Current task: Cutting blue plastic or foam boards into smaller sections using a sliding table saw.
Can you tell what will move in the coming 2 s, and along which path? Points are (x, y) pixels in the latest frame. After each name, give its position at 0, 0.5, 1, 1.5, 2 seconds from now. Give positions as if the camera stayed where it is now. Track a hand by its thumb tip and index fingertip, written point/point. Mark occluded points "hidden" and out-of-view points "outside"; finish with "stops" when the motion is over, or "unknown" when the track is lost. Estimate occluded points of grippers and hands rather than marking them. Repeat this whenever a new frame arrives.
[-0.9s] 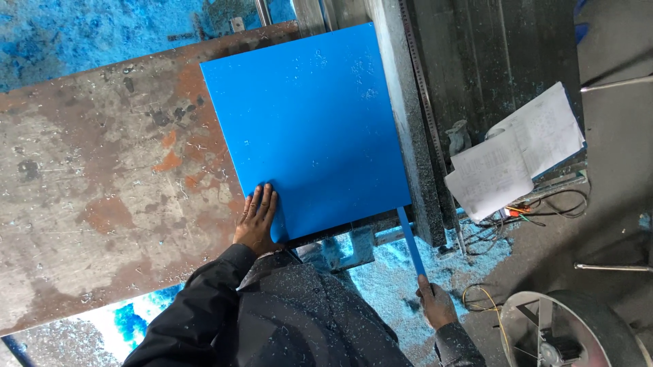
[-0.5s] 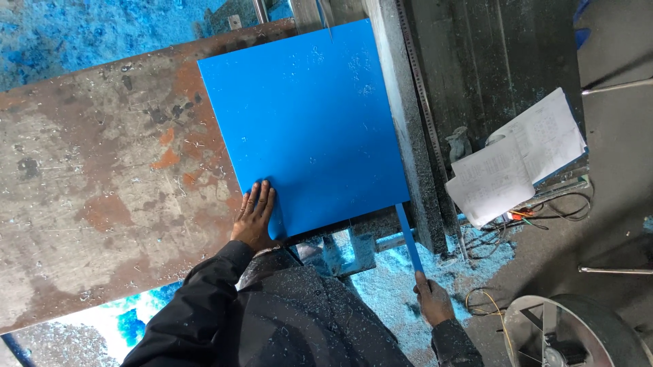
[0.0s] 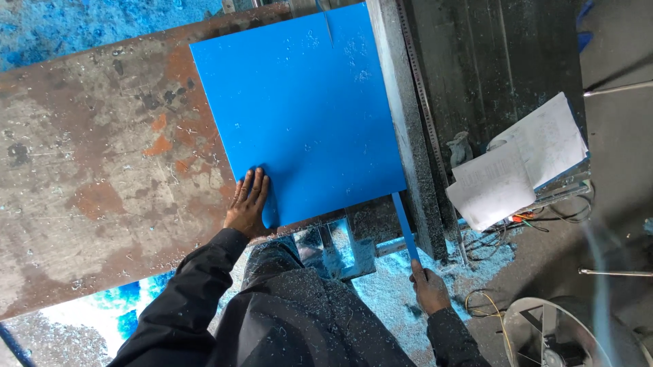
large square blue board: (299, 113) (289, 100) (277, 88) (269, 74) (261, 57)
narrow blue push stick: (406, 231) (399, 216) (392, 201) (385, 184) (379, 165)
rusty metal sliding saw table: (128, 165) (122, 159) (110, 149) (97, 137) (85, 117)
left hand: (278, 224)/(266, 177) (271, 216)/(256, 166) (261, 206)/(245, 153) (253, 195)/(234, 136) (244, 180)/(226, 116)
right hand: (415, 263)/(414, 284) (408, 250)/(409, 271) (398, 233)/(403, 257) (391, 218)/(396, 239) (385, 197)/(389, 219)

